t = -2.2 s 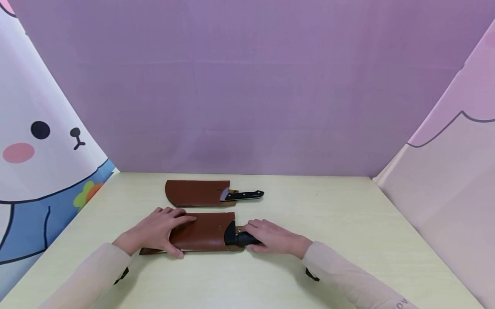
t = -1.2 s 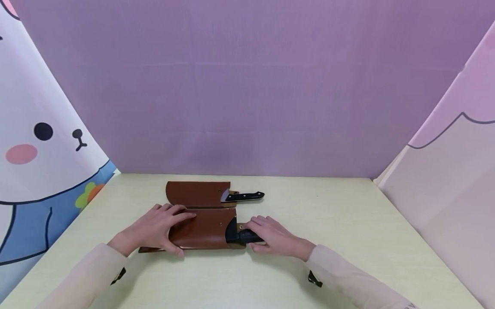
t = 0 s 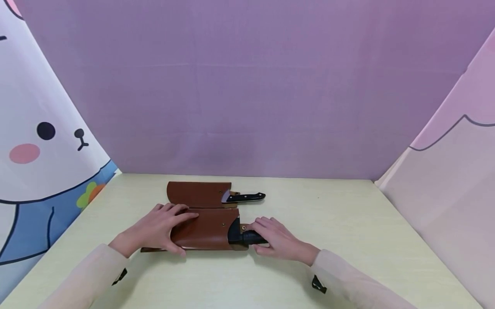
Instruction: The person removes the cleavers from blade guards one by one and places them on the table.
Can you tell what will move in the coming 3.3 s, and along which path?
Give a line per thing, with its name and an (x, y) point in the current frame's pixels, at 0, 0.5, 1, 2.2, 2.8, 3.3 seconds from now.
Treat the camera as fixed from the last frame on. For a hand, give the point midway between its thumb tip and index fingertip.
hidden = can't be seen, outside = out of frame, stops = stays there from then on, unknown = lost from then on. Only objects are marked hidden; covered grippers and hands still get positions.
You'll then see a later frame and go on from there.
black-bladed cleaver: (234, 233) (234, 233) (235, 233) (240, 234) (243, 235) (246, 235)
large rectangular brown leather blade guard: (195, 230) (195, 229) (194, 230) (191, 230) (187, 230) (184, 230)
right hand: (248, 239) (249, 240) (250, 241) (258, 242) (263, 242) (266, 242)

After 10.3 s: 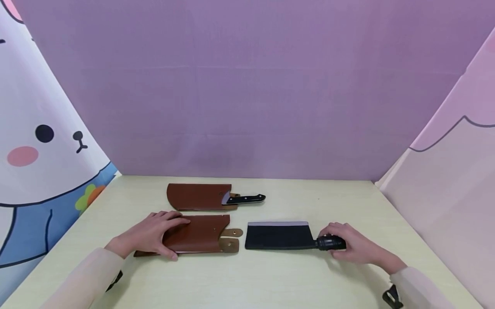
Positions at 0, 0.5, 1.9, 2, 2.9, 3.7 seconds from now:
left hand: (182, 239) (182, 239) (181, 240) (181, 239) (184, 227) (190, 216)
right hand: (324, 246) (323, 245) (324, 244) (324, 244) (312, 228) (287, 217)

